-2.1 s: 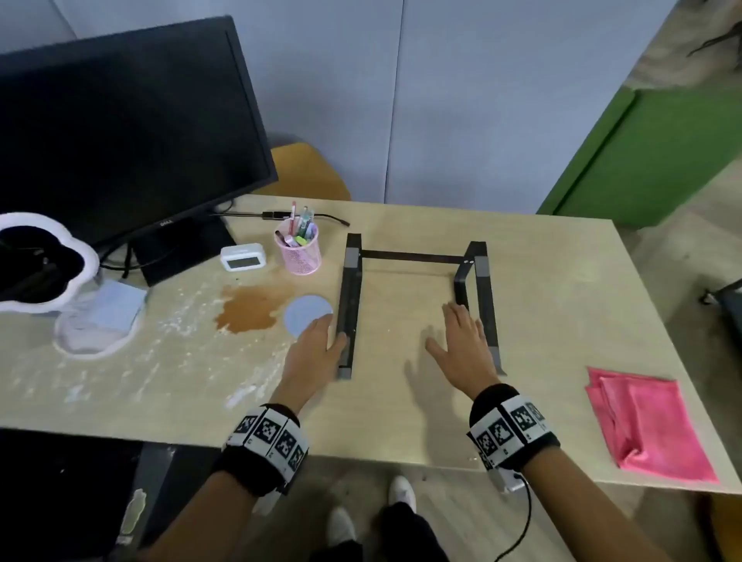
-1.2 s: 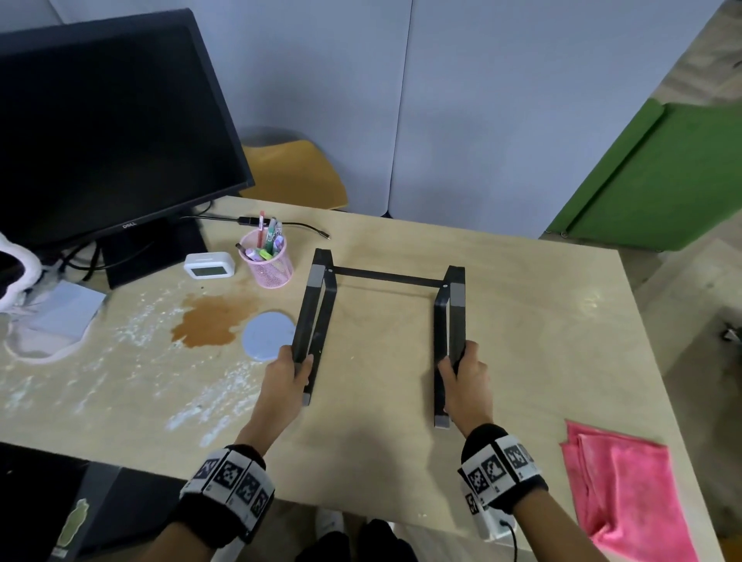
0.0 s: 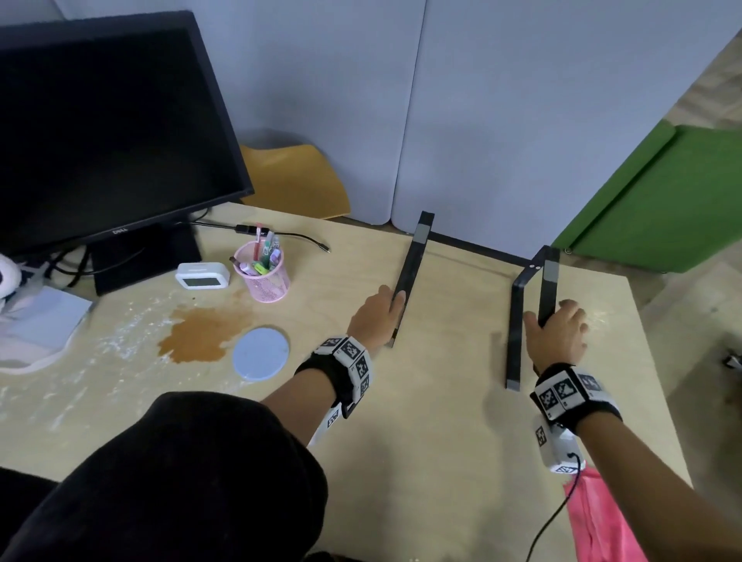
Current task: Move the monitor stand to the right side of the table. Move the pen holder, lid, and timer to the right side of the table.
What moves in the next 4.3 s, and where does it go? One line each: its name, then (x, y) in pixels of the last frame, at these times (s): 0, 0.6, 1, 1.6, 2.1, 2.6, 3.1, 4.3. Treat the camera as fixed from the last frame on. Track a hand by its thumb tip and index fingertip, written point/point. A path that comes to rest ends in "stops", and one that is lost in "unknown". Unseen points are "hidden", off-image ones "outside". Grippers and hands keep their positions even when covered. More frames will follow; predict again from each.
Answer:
pink mesh pen holder with pens: (263, 273) (263, 273) (263, 273) (287, 257) (447, 252) (463, 312) stops
round light blue lid: (260, 353) (260, 353) (260, 352) (262, 351) (262, 349) (261, 351) (259, 353) (311, 339)
left hand: (403, 292)/(392, 305) (235, 338)/(234, 321) (256, 373)/(266, 342) (262, 368)/(260, 350) (272, 369)/(267, 361) (271, 364)/(266, 340) (260, 377)/(261, 352) (282, 436)/(287, 375)
right hand: (531, 315)/(559, 313) (289, 280)/(287, 256) (266, 289)/(268, 266) (295, 265)/(295, 261) (462, 263)/(461, 255) (468, 323)/(472, 317) (374, 285)/(364, 266) (295, 373)/(315, 321)

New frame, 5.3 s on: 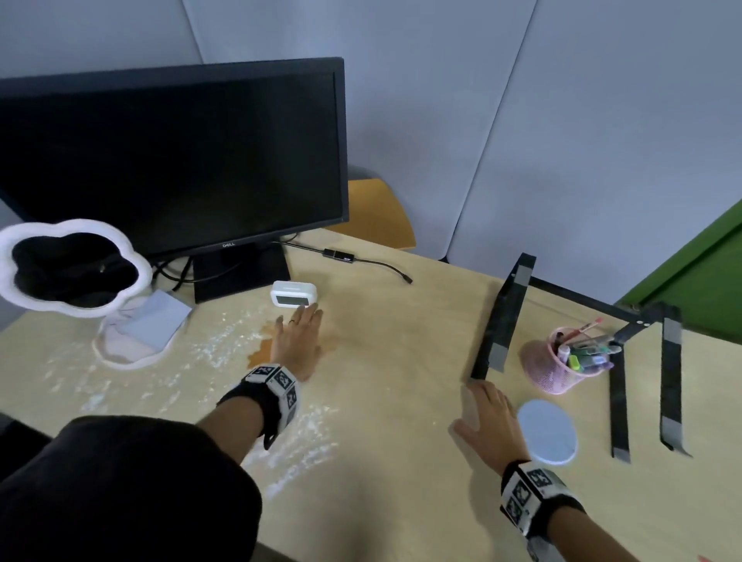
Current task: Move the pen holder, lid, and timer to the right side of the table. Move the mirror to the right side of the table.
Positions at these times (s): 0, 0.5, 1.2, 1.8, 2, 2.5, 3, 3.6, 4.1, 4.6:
white digital timer: (293, 294) (299, 301) (442, 387) (600, 412) (593, 406) stops
flower-shaped mirror with tray base: (90, 285) (90, 285) (90, 285) (90, 285) (90, 285) (90, 285) (90, 285) (33, 281) (122, 256) (352, 272)
left hand: (317, 343)/(319, 308) (291, 312)/(297, 288) (422, 394)/(432, 376) (407, 444)/(415, 377) (409, 443)/(416, 376) (394, 403)/(396, 356) (181, 345)/(158, 341) (110, 301)/(102, 294) (176, 248)/(186, 277) (324, 298)/(336, 300)
right hand: (454, 425)/(465, 388) (445, 427)/(455, 397) (433, 395)/(440, 378) (600, 429)/(615, 430) (594, 421)/(612, 421) (492, 386)/(491, 373) (341, 379)/(340, 366) (317, 365)/(317, 354) (286, 326)/(290, 300) (343, 311)/(341, 301)

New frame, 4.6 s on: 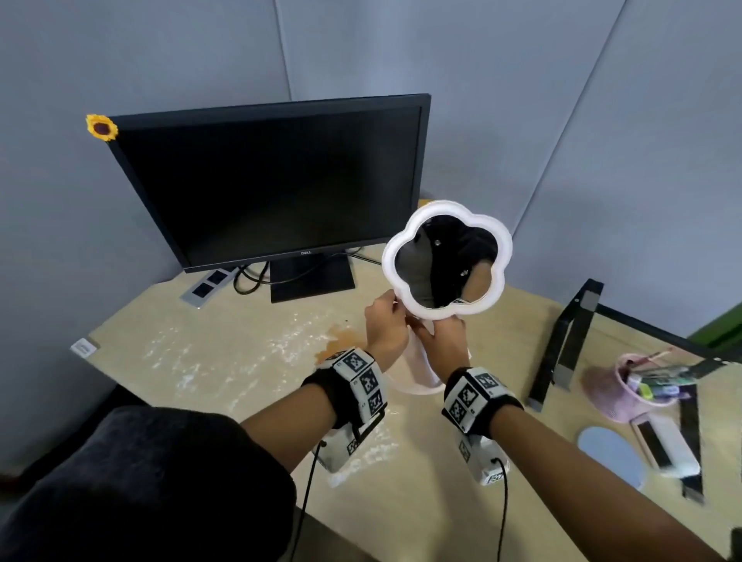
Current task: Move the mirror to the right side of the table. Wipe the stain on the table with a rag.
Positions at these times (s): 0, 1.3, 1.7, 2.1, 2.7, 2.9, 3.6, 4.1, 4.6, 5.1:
flower-shaped mirror with tray base: (444, 280) (519, 299) stops
pink rag: outside outside outside outside outside outside outside (420, 518) (383, 469) (466, 381)
left hand: (398, 305)/(408, 308) (445, 411)/(442, 375) (450, 435)/(450, 390) (502, 530)/(505, 484) outside outside outside/(529, 538) (407, 490)/(417, 493) (356, 434)/(357, 425) (298, 471)/(273, 405)
right hand: (413, 318)/(411, 309) (483, 318)/(486, 319) (499, 356)/(520, 335) (542, 467)/(552, 431) outside outside outside (403, 506)/(398, 491) (398, 438)/(375, 436) (452, 385)/(449, 398)

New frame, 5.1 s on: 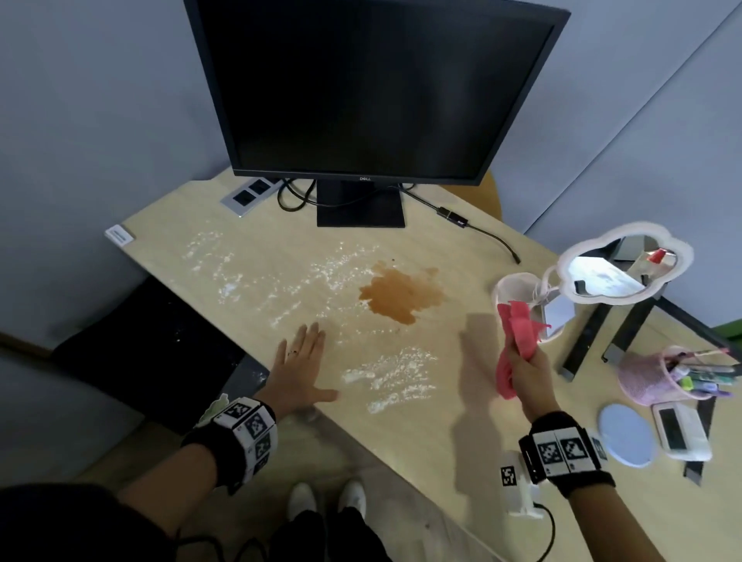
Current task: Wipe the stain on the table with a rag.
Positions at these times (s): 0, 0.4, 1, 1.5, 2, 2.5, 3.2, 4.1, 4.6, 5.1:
pink rag: (517, 342) (452, 352) (388, 370) (393, 369) (352, 392) (432, 404) (371, 398) (412, 364) (389, 346) (372, 361)
left hand: (343, 394)/(321, 329) (330, 405)/(311, 332) (338, 403)/(309, 331) (334, 404)/(309, 332) (334, 394)/(311, 334) (334, 407)/(311, 333) (332, 406)/(311, 333) (318, 375)/(298, 319) (296, 334)/(272, 329) (256, 314)/(241, 301)
right hand: (509, 344)/(506, 356) (423, 358)/(436, 331) (351, 367)/(370, 346) (384, 376)/(377, 374) (349, 415)/(339, 382) (448, 422)/(431, 424) (350, 415)/(382, 383) (422, 359)/(423, 348) (379, 359)/(399, 329) (347, 378)/(378, 361)

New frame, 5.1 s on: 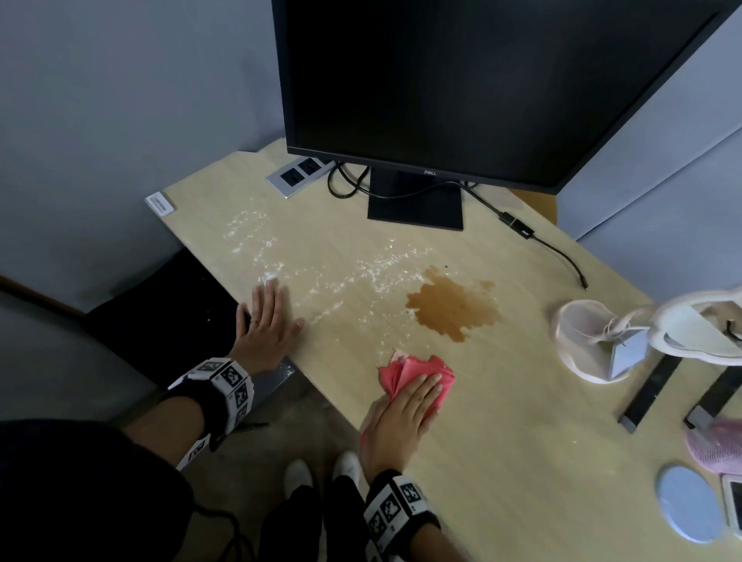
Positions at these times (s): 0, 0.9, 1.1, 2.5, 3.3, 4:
pink rag: (415, 381) (376, 274) (354, 260) (279, 211) (244, 240) (305, 312)
left hand: (299, 317)/(279, 294) (282, 302)/(271, 282) (282, 302)/(270, 284) (242, 255)/(230, 258) (217, 244)/(201, 229) (252, 279)/(241, 258)
right hand: (386, 397)/(420, 381) (354, 287)/(379, 275) (336, 273)/(356, 257) (279, 224)/(284, 197) (237, 256)/(220, 262) (308, 325)/(296, 327)

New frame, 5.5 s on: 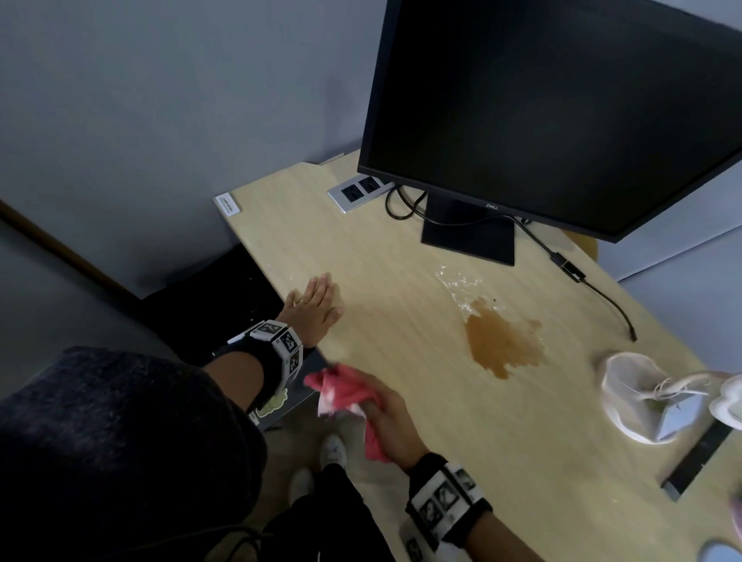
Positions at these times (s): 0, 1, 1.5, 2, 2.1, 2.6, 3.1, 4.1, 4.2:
pink rag: (348, 400) (413, 353) (403, 390) (383, 375) (378, 384) (553, 401) (563, 379) (479, 313) (486, 317)
left hand: (337, 310)/(331, 284) (343, 304)/(325, 309) (339, 306)/(319, 316) (344, 309)/(333, 283) (338, 311)/(331, 281) (393, 336)/(377, 316) (430, 317)/(409, 308) (427, 325)/(413, 303) (428, 319)/(412, 303)
right hand: (355, 396)/(342, 376) (391, 344)/(412, 327) (407, 384)/(391, 365) (356, 383)/(361, 347) (350, 393)/(349, 357) (581, 387)/(536, 384) (566, 362)/(577, 348) (460, 317)/(465, 293) (494, 299)/(469, 305)

